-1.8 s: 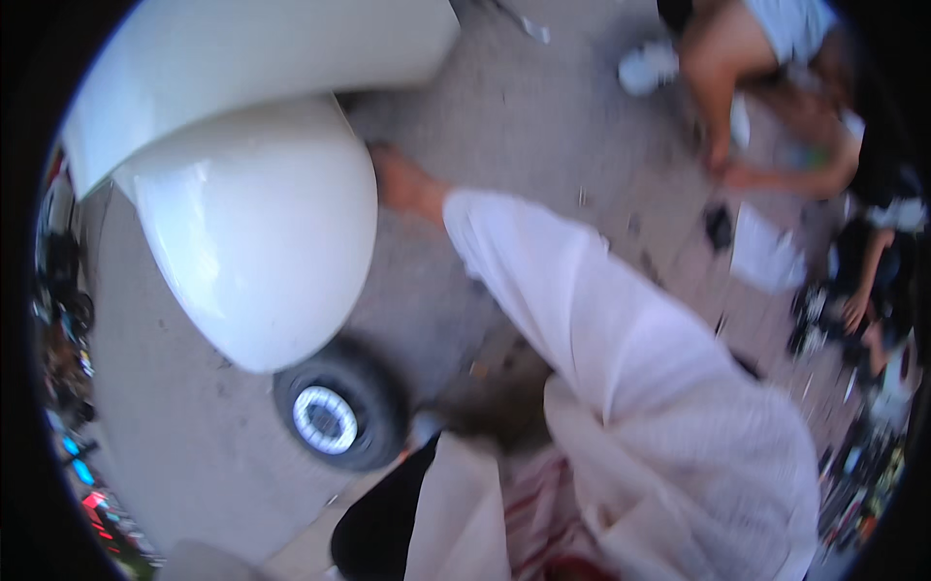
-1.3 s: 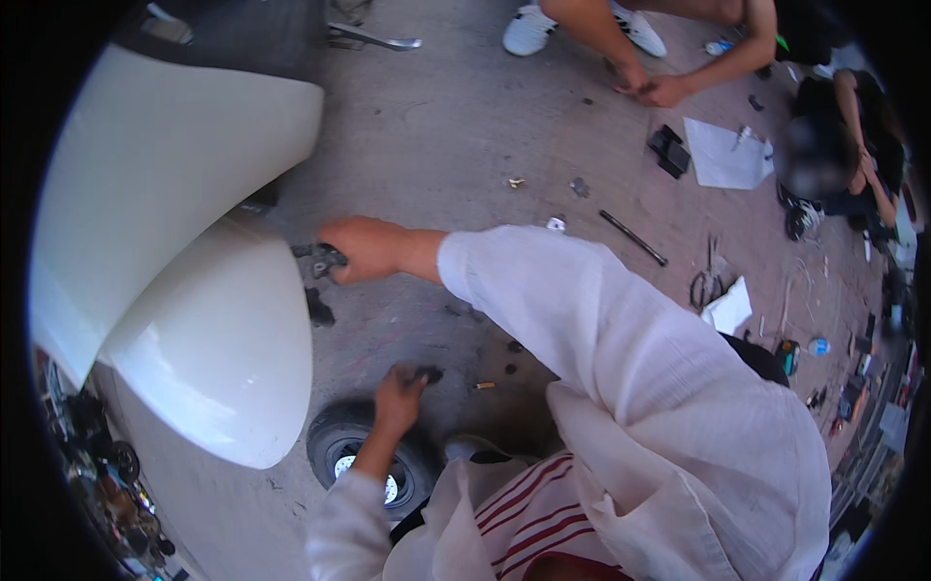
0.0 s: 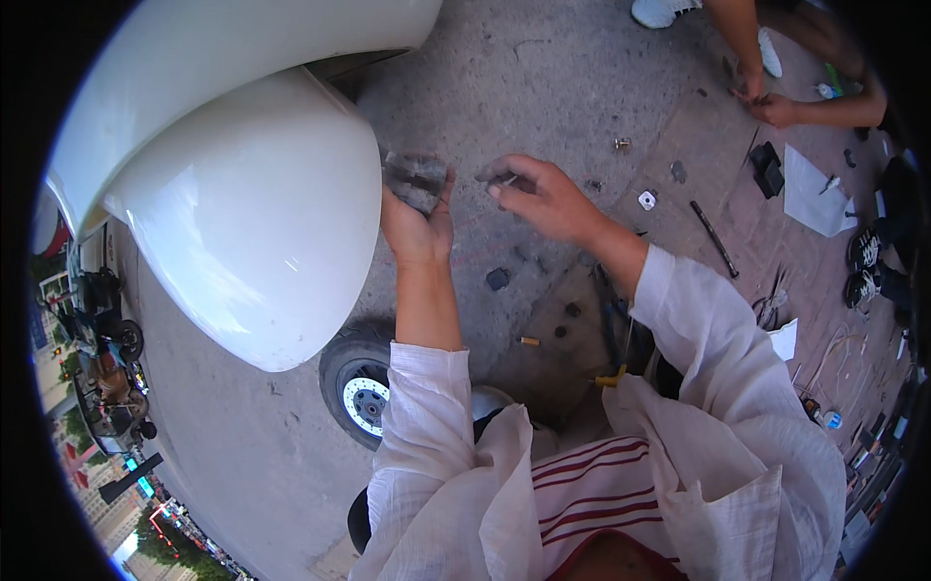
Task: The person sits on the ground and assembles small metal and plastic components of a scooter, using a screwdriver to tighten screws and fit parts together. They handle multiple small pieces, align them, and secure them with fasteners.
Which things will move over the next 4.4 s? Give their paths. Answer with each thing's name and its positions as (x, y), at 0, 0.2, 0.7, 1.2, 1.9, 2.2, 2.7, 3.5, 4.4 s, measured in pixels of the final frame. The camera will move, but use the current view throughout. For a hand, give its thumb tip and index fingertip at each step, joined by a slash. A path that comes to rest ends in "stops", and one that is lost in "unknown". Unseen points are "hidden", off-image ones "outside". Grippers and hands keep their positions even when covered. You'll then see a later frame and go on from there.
gray metal brake caliper: (416, 180) (419, 180) (416, 192) (419, 190) (403, 196) (405, 193) (403, 196) (409, 194) (406, 204)
yellow T-handle driver: (617, 372) (617, 372) (617, 372) (617, 372) (617, 372) (653, 345) (658, 284) (473, 360) (384, 381)
dark brake pad: (508, 180) (499, 187) (457, 215) (484, 246) (523, 243) (540, 242) (569, 241) hidden hidden
left hand: (371, 170)/(404, 155) (369, 170)/(402, 156) (361, 181)/(403, 164) (366, 180)/(406, 163) (360, 177)/(389, 166) (361, 175)/(392, 165) (361, 179)/(393, 167) (371, 169)/(400, 156) (365, 182)/(395, 171)
right hand: (490, 192)/(482, 175) (479, 197)/(473, 167) (456, 224)/(444, 194) (482, 247)/(464, 223) (646, 291)/(654, 282) (624, 320)/(633, 314) (581, 228)/(570, 255) (496, 310)/(524, 279) (409, 346)/(441, 327)

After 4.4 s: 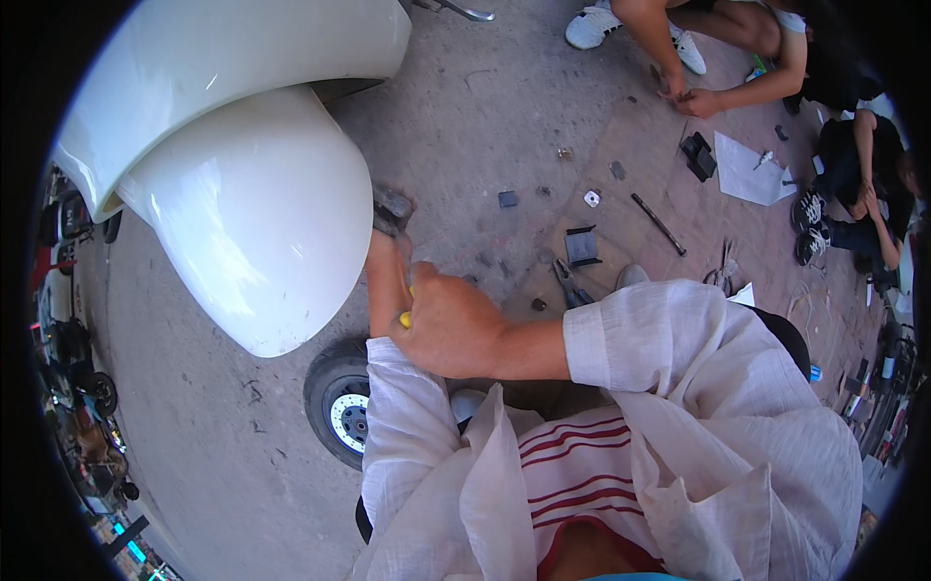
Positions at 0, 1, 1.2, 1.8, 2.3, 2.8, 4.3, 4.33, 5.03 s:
yellow T-handle driver: (407, 305) (503, 224) (503, 216) (508, 225) (501, 213) (496, 188) (445, 199) (443, 202) (476, 218)
right hand: (406, 322)/(431, 306) (495, 272)/(473, 243) (502, 267)/(470, 239) (496, 276)/(463, 227) (495, 266)/(461, 237) (509, 232)/(470, 233) (436, 235)/(450, 249) (433, 238)/(447, 252) (447, 231)/(473, 240)

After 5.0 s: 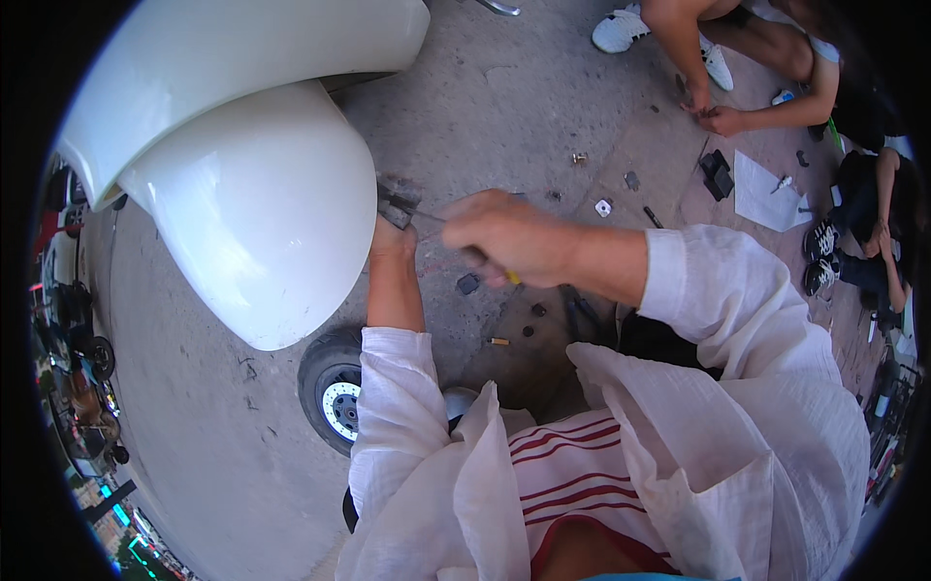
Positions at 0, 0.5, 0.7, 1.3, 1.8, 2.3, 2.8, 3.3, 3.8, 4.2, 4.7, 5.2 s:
yellow T-handle driver: (473, 247) (476, 229) (477, 232) (485, 241) (484, 233) (512, 196) (472, 249) (443, 237) (449, 238) (430, 268) (564, 250) (649, 249)
right hand: (448, 240)/(474, 252) (483, 254)/(502, 256) (490, 265)/(499, 249) (489, 269)/(495, 262) (492, 265)/(503, 260) (485, 221)/(505, 214) (469, 280)/(482, 261) (436, 265)/(451, 255) (450, 271)/(461, 255) (419, 296)/(431, 247) (573, 286)/(545, 227) (566, 288)/(557, 277)

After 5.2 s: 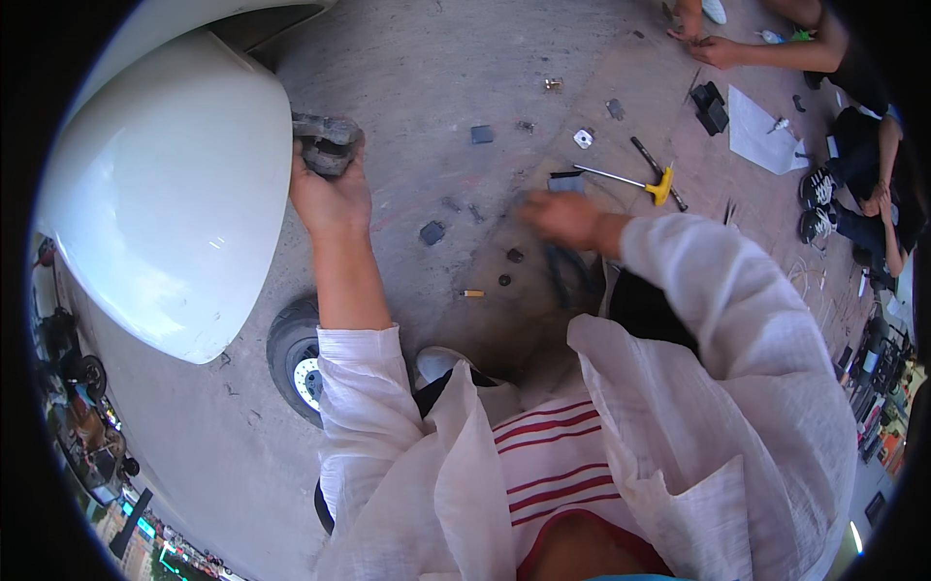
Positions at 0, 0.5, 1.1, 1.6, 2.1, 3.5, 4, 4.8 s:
dark brake pad: (432, 232) (416, 214) (389, 183) (360, 155) (365, 154) (346, 149) (337, 154) (332, 156)
dark brake pad: hidden hidden (403, 173) (366, 152) (369, 151) (353, 145) (346, 151) (341, 153)
left hand: (288, 144)/(302, 122) (278, 156)/(297, 132) (288, 155)/(302, 133) (307, 162)/(322, 129) (349, 156)/(325, 133) (295, 158)/(319, 130) (301, 158)/(323, 130) (327, 160)/(319, 141)
right hand: (544, 230)/(533, 218) (441, 241)/(433, 231) (406, 189)/(405, 172) (384, 165)/(390, 146) (383, 161)/(396, 158) (367, 172)/(368, 140) (356, 174)/(358, 146) (354, 172)/(356, 153)

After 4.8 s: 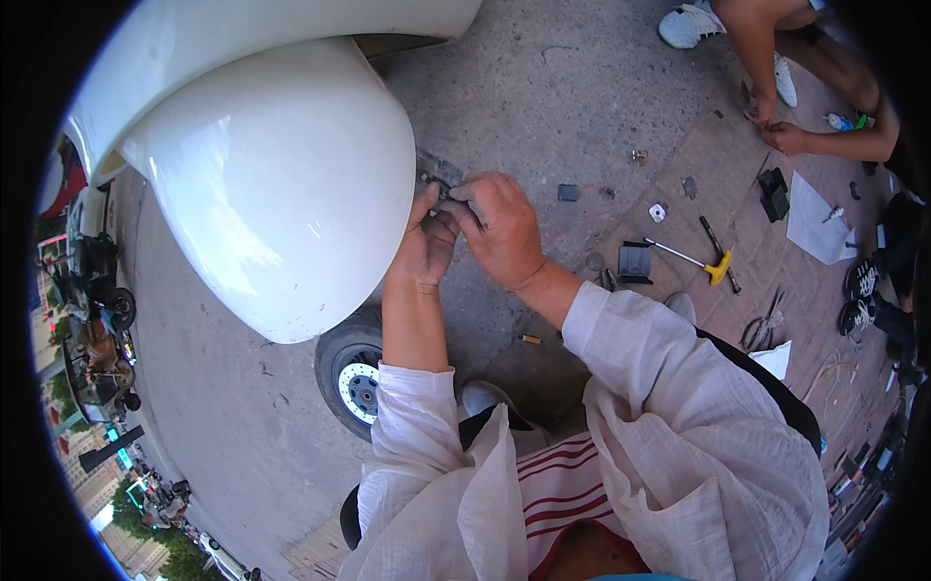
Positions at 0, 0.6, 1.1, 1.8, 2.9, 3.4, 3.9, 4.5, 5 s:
gray metal brake caliper: (435, 182) (434, 189) (431, 184) (456, 151) (441, 168) (434, 169) (436, 179) (444, 176) (448, 172)
left hand: (433, 191)/(427, 171) (410, 194)/(409, 178) (405, 196)/(409, 187) (443, 172)/(452, 165) (426, 187)/(440, 179) (428, 206)/(432, 188) (453, 212)/(425, 192) (462, 209)/(427, 193) (472, 194)/(432, 181)
right hand: (458, 210)/(466, 194) (441, 219)/(431, 175) (440, 219)/(439, 169) (469, 170)/(472, 125) (467, 182)/(468, 136) (459, 167)/(451, 148) (457, 163)/(447, 174) (461, 158)/(450, 177) (468, 145)/(447, 172)

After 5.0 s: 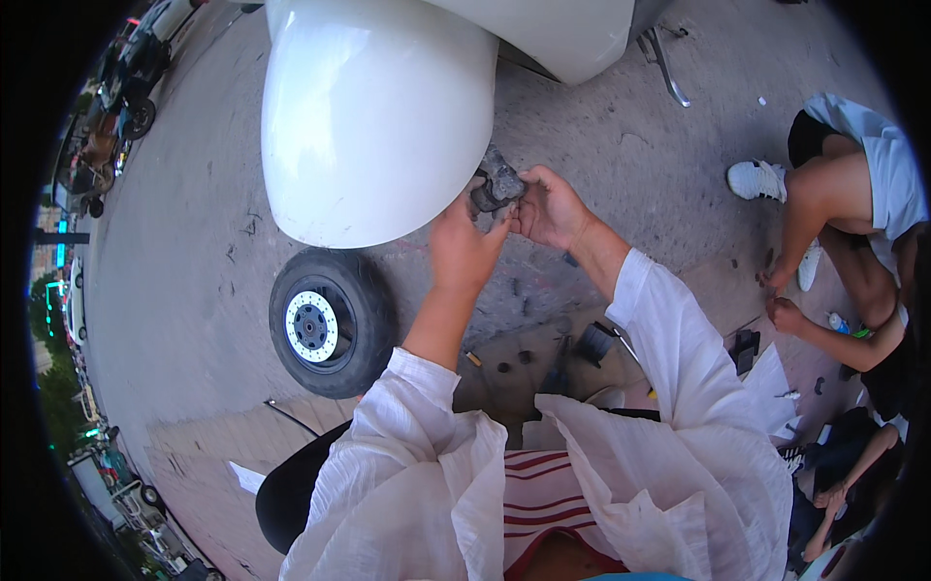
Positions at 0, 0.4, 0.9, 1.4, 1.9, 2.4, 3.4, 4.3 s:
gray metal brake caliper: (496, 183) (498, 182) (496, 180) (479, 185) (466, 180) (473, 181) (490, 180) (477, 177)
left hand: (504, 211)/(480, 182) (505, 206)/(475, 176) (453, 190)/(473, 182) (445, 186)/(472, 172) (428, 191)/(462, 183) (469, 174)/(482, 164) (458, 180)/(488, 168) (454, 179)/(486, 167)
right hand: (524, 172)/(494, 182) (524, 172)/(492, 181) (520, 176)/(504, 179) (488, 187)/(489, 178) (487, 203)/(509, 185) (583, 214)/(587, 201) (536, 202)/(528, 176) (508, 183)/(503, 172)

